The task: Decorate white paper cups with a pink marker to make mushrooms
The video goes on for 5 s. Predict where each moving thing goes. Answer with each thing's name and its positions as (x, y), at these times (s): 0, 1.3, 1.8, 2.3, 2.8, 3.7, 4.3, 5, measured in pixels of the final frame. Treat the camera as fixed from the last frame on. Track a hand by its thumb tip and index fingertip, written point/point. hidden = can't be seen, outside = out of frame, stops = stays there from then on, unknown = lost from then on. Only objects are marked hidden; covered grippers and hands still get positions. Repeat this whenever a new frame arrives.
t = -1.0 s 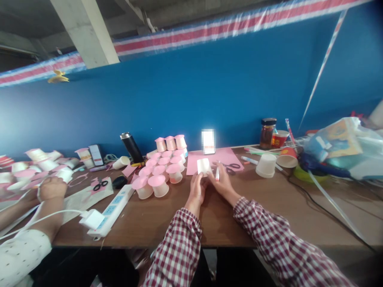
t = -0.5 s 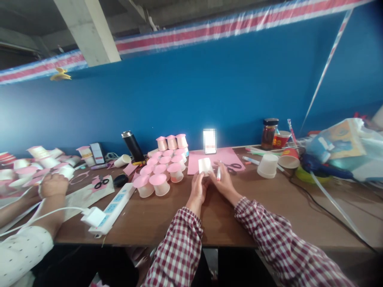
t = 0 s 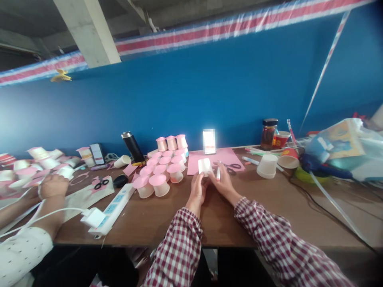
pink marker with white barrel: (218, 173) (218, 173) (218, 173) (219, 173) (219, 174) (236, 164) (229, 169) (225, 171)
left hand: (204, 172)/(205, 170) (204, 173)/(205, 171) (204, 173)/(205, 171) (204, 173)/(205, 171) (204, 172)/(205, 170) (194, 171)/(203, 169) (202, 171)/(203, 171) (205, 172)/(205, 170)
right hand: (209, 172)/(213, 164) (209, 172)/(212, 164) (209, 172)/(212, 164) (209, 172)/(212, 163) (209, 172)/(212, 163) (226, 162)/(220, 169) (220, 165)/(217, 165) (215, 169)/(214, 169)

